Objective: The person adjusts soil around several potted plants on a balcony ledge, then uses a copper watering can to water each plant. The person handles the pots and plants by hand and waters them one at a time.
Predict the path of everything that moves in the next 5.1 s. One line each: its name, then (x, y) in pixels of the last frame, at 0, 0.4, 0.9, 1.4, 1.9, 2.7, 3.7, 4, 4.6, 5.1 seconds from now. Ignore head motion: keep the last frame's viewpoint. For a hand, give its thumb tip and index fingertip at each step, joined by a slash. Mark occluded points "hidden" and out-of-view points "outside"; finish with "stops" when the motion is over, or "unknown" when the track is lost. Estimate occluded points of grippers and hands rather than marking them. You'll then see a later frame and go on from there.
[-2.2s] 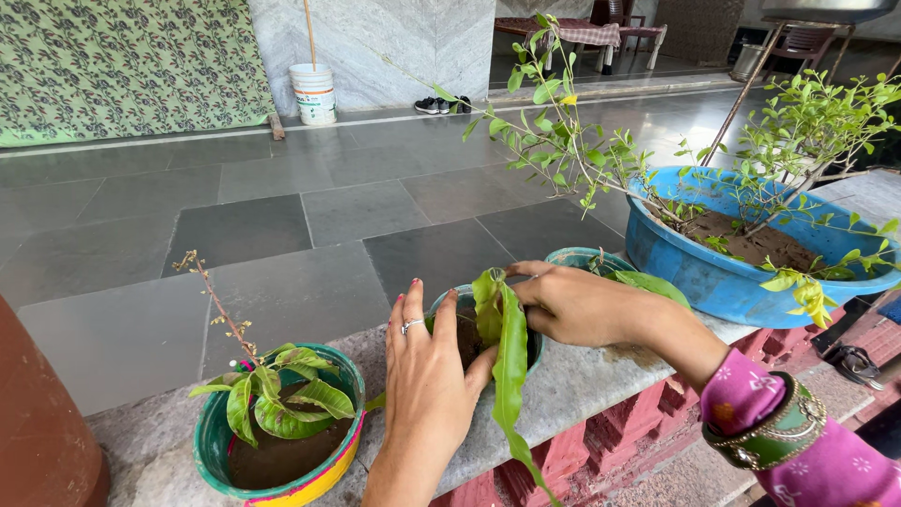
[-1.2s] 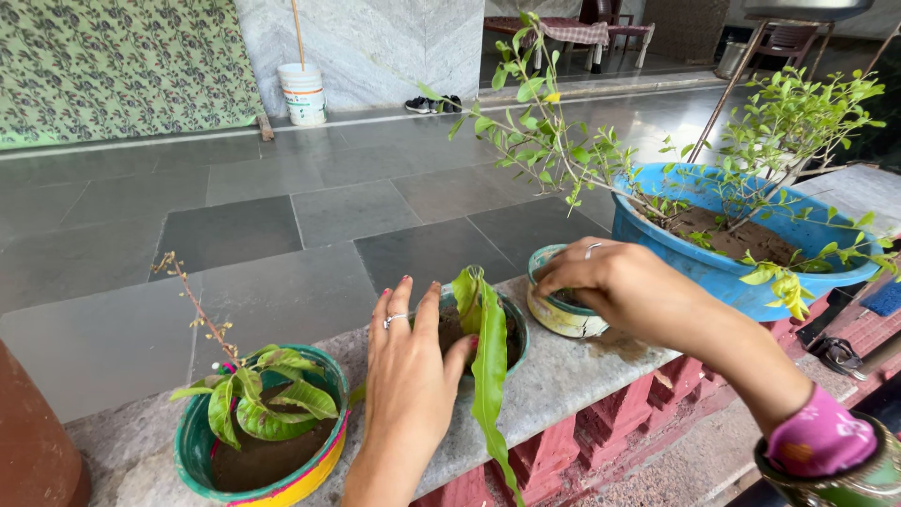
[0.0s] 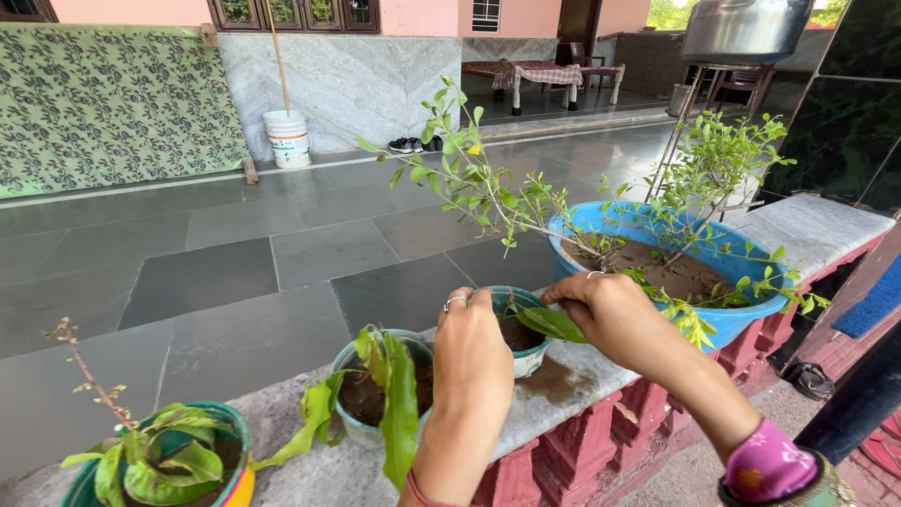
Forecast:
left hand: (480, 329)/(484, 293) (467, 327)/(472, 299) (499, 279)/(498, 263) (556, 262)/(547, 248) (572, 291)/(538, 256) (551, 288)/(532, 268) (516, 291)/(523, 285) (517, 294)/(523, 289) (519, 293)/(523, 290) (513, 295)/(523, 282)
right hand: (566, 305)/(549, 296) (555, 309)/(541, 295) (575, 285)/(570, 269) (656, 295)/(632, 288) (604, 291)/(585, 286) (588, 315)/(576, 313) (563, 308)/(571, 309) (561, 319)/(571, 310) (637, 205)/(632, 197) (604, 236)/(596, 225)

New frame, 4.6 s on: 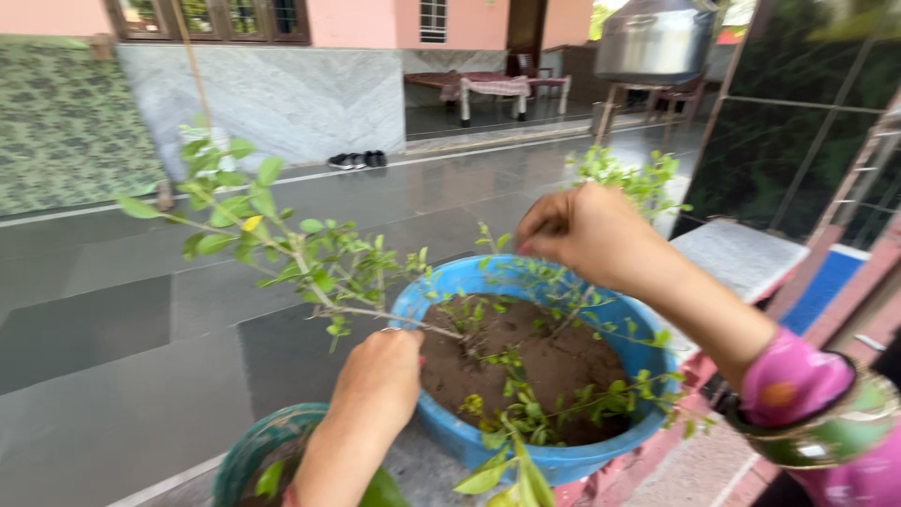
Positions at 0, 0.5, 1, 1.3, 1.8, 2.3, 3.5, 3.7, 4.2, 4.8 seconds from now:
right hand: (533, 252)/(529, 241) (505, 284)/(497, 270) (442, 311)/(430, 306) (447, 319)/(431, 313) (444, 317)/(433, 310) (443, 318)/(430, 311) (445, 350)/(436, 348) (448, 331)/(437, 323) (441, 330)/(437, 320) (462, 317)/(458, 311)

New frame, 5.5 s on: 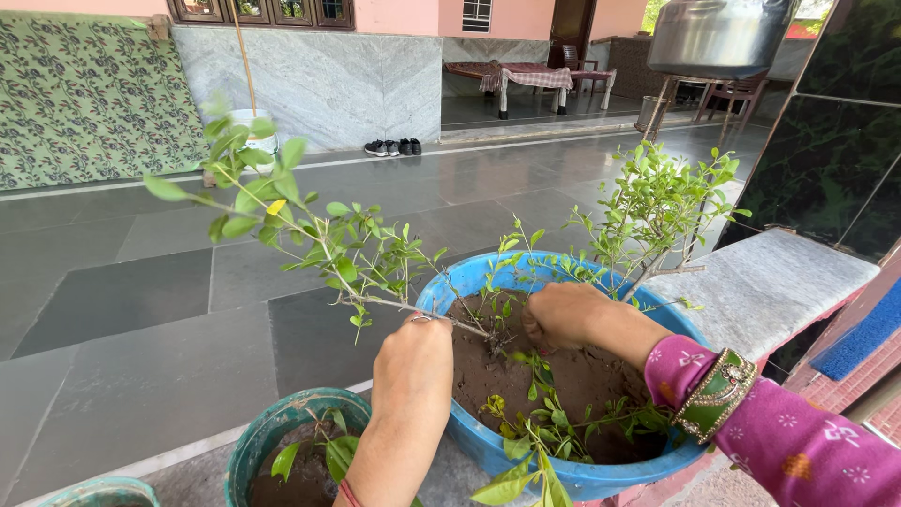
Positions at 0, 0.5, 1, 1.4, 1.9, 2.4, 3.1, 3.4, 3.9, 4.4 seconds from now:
left hand: (427, 353)/(438, 337) (425, 348)/(441, 327) (429, 335)/(422, 314) (352, 342)/(329, 272) unknown
right hand: (552, 341)/(542, 343) (542, 312)/(524, 313) (513, 331)/(461, 292) (421, 379)/(359, 291) outside unknown

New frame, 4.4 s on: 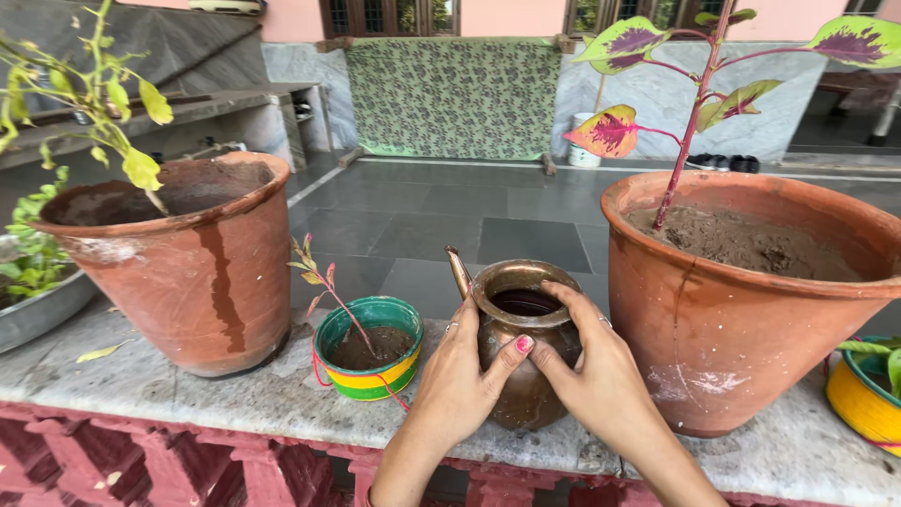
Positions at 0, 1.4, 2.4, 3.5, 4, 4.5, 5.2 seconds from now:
copper watering can: (525, 348) (530, 348) (523, 322) outside outside outside outside
left hand: (525, 341)/(476, 288) (497, 346)/(480, 294) (478, 341)/(462, 271) (734, 176)/(761, 171) (775, 184)/(783, 186) (761, 168)/(747, 178) (697, 184)/(699, 189)
right hand: (532, 345)/(553, 282) (539, 332)/(550, 319) (546, 309)/(558, 287) outside outside outside outside

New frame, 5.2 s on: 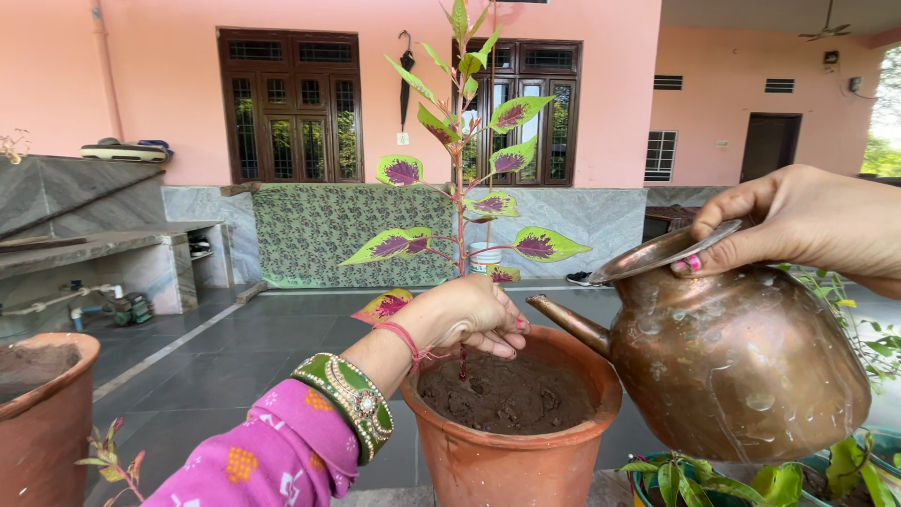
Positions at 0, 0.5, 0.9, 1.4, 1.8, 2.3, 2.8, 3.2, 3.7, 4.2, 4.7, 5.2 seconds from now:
copper watering can: (732, 349) (747, 352) (743, 346) (788, 374) (782, 387) (743, 372) (762, 363) (812, 360) (899, 388) outside outside outside
left hand: (519, 326)/(523, 329) (518, 339)/(530, 333) (531, 409)/(534, 409) (525, 418)/(554, 422) (480, 417)/(516, 437) (471, 410)/(462, 406) (521, 417)/(524, 415) (555, 369)/(581, 383) (562, 350)/(581, 362) (547, 339)/(571, 344) (641, 320)/(644, 335) (716, 321)/(729, 327)
right hand: (696, 267)/(701, 249) (696, 278)/(711, 258) (710, 259)/(718, 243) (763, 283)/(763, 256) (763, 292)/(752, 267) (717, 280)/(713, 256) (746, 268)/(744, 253) (808, 254)/(810, 245) (890, 276)/(882, 262) outside outside outside

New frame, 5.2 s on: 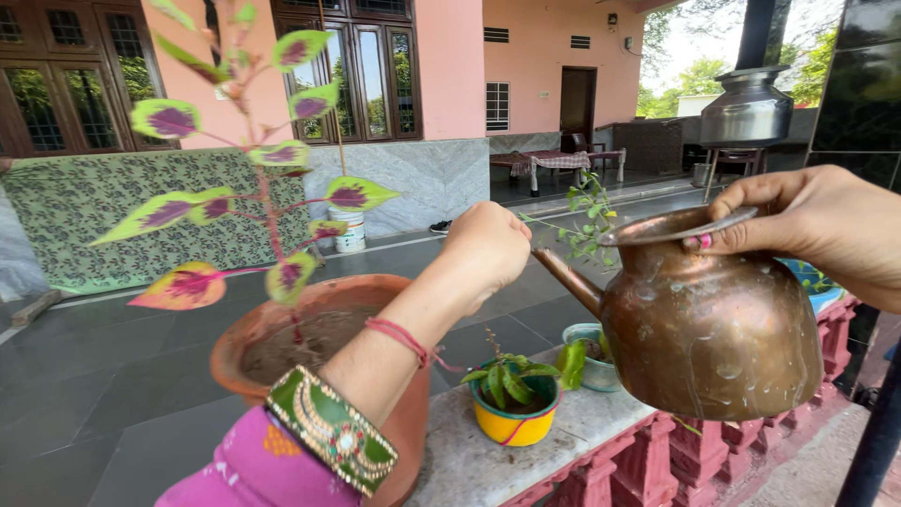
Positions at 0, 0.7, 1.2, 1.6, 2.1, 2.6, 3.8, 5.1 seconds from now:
copper watering can: (708, 320) (693, 345) (654, 332) (647, 331) (636, 321) (627, 321) (651, 343) (652, 350)
left hand: (517, 238)/(528, 242) (499, 351)/(505, 342) (471, 355)/(476, 349) (480, 350)/(484, 342) (489, 330)/(490, 332) (473, 332)/(486, 327) (448, 353)/(454, 344) (472, 362)/(454, 357)
right hand: (702, 246)/(713, 238) (678, 299)/(673, 284) (632, 291)/(638, 284) (620, 297)/(627, 287) (609, 288)/(614, 279) (609, 288)/(609, 273) (631, 303)/(639, 296) (642, 312)/(641, 301)

